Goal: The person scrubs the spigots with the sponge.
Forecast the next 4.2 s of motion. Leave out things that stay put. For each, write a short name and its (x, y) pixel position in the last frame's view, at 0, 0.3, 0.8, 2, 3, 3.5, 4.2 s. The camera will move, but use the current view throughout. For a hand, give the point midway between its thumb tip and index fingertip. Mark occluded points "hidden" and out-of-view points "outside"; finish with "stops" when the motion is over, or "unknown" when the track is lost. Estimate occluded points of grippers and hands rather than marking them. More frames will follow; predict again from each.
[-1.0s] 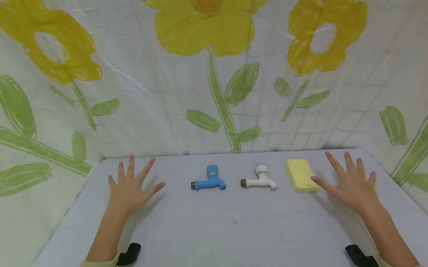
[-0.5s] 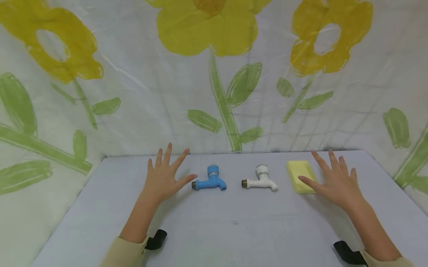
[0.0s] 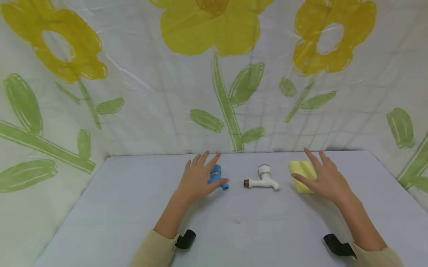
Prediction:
white spigot: (265, 181) (265, 181) (265, 181) (265, 181) (267, 180) (266, 179) (263, 165)
yellow sponge: (302, 175) (302, 175) (302, 175) (302, 175) (299, 173) (294, 174) (286, 171)
left hand: (220, 167) (233, 169) (246, 173) (253, 184) (255, 184) (253, 181) (249, 172)
right hand: (297, 161) (295, 160) (292, 161) (298, 168) (293, 167) (288, 167) (279, 164)

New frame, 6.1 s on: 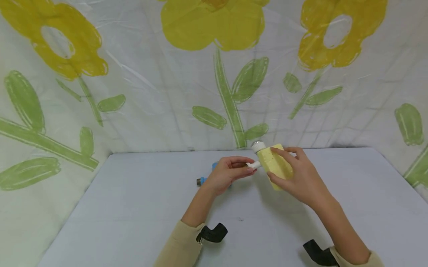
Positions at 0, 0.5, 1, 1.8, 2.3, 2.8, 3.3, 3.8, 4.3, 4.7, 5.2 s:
white spigot: (258, 151) (259, 150) (259, 150) (258, 149) (254, 164) (254, 159) (256, 163) (255, 164) stops
yellow sponge: (275, 165) (274, 165) (274, 166) (269, 170) (270, 170) (268, 171) (269, 172) (269, 171) (274, 165) (277, 162) (278, 161)
left hand: (250, 167) (251, 167) (252, 166) (250, 162) (249, 158) (253, 160) (251, 155) (252, 158) (256, 161) (257, 165) (258, 165)
right hand: (269, 161) (267, 162) (265, 163) (261, 166) (265, 161) (265, 159) (265, 160) (268, 157) (273, 153) (278, 149) (277, 147)

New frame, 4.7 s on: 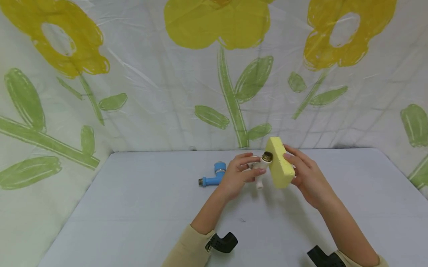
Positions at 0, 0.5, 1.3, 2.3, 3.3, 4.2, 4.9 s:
yellow sponge: (280, 162) (281, 162) (288, 158) (288, 156) (287, 158) (286, 158) (281, 158)
left hand: (260, 165) (261, 166) (262, 167) (260, 164) (254, 158) (253, 154) (247, 149)
right hand: (281, 149) (281, 147) (290, 144) (288, 145) (284, 149) (283, 151) (272, 164)

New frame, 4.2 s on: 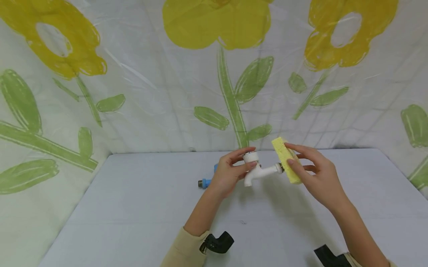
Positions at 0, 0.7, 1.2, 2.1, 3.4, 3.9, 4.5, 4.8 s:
white spigot: (256, 172) (255, 169) (255, 169) (247, 164) (252, 163) (253, 165) (247, 156) (246, 156)
yellow sponge: (287, 160) (282, 160) (276, 162) (269, 169) (273, 165) (273, 166) (269, 170) (268, 171)
left hand: (253, 156) (247, 150) (248, 153) (241, 149) stops
right hand: (284, 153) (273, 166) (269, 167) (261, 176) (265, 169) (266, 171) (262, 175) (262, 177)

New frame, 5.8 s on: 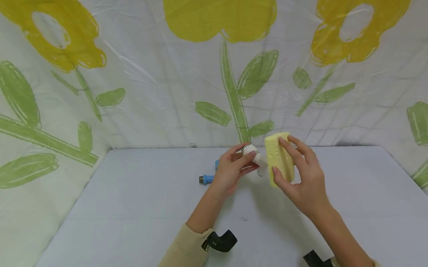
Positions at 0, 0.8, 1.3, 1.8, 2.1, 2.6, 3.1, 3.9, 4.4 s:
white spigot: (260, 159) (262, 159) (264, 158) (261, 152) (256, 149) (252, 147) (252, 148) (247, 145) (246, 144)
yellow sponge: (278, 159) (277, 160) (282, 156) (277, 158) (269, 166) (267, 167) (269, 164) (272, 173) (269, 168)
left hand: (251, 148) (249, 149) (250, 149) (245, 147) (240, 144) (239, 144) (239, 145) (231, 141) (230, 140)
right hand: (275, 155) (280, 150) (284, 146) (278, 147) (268, 156) (264, 166) (263, 162) (265, 171) (265, 166)

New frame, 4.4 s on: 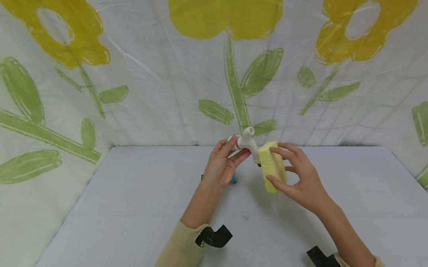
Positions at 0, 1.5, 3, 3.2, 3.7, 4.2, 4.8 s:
white spigot: (249, 142) (266, 166) (269, 168) (270, 170) stops
yellow sponge: (272, 167) (278, 160) (286, 153) (287, 152) (292, 150) stops
left hand: (233, 139) (260, 152) (268, 162) (268, 162) (267, 162) (266, 162) (262, 165)
right hand: (268, 165) (278, 152) (288, 145) (290, 145) (294, 143) (298, 141) (297, 142)

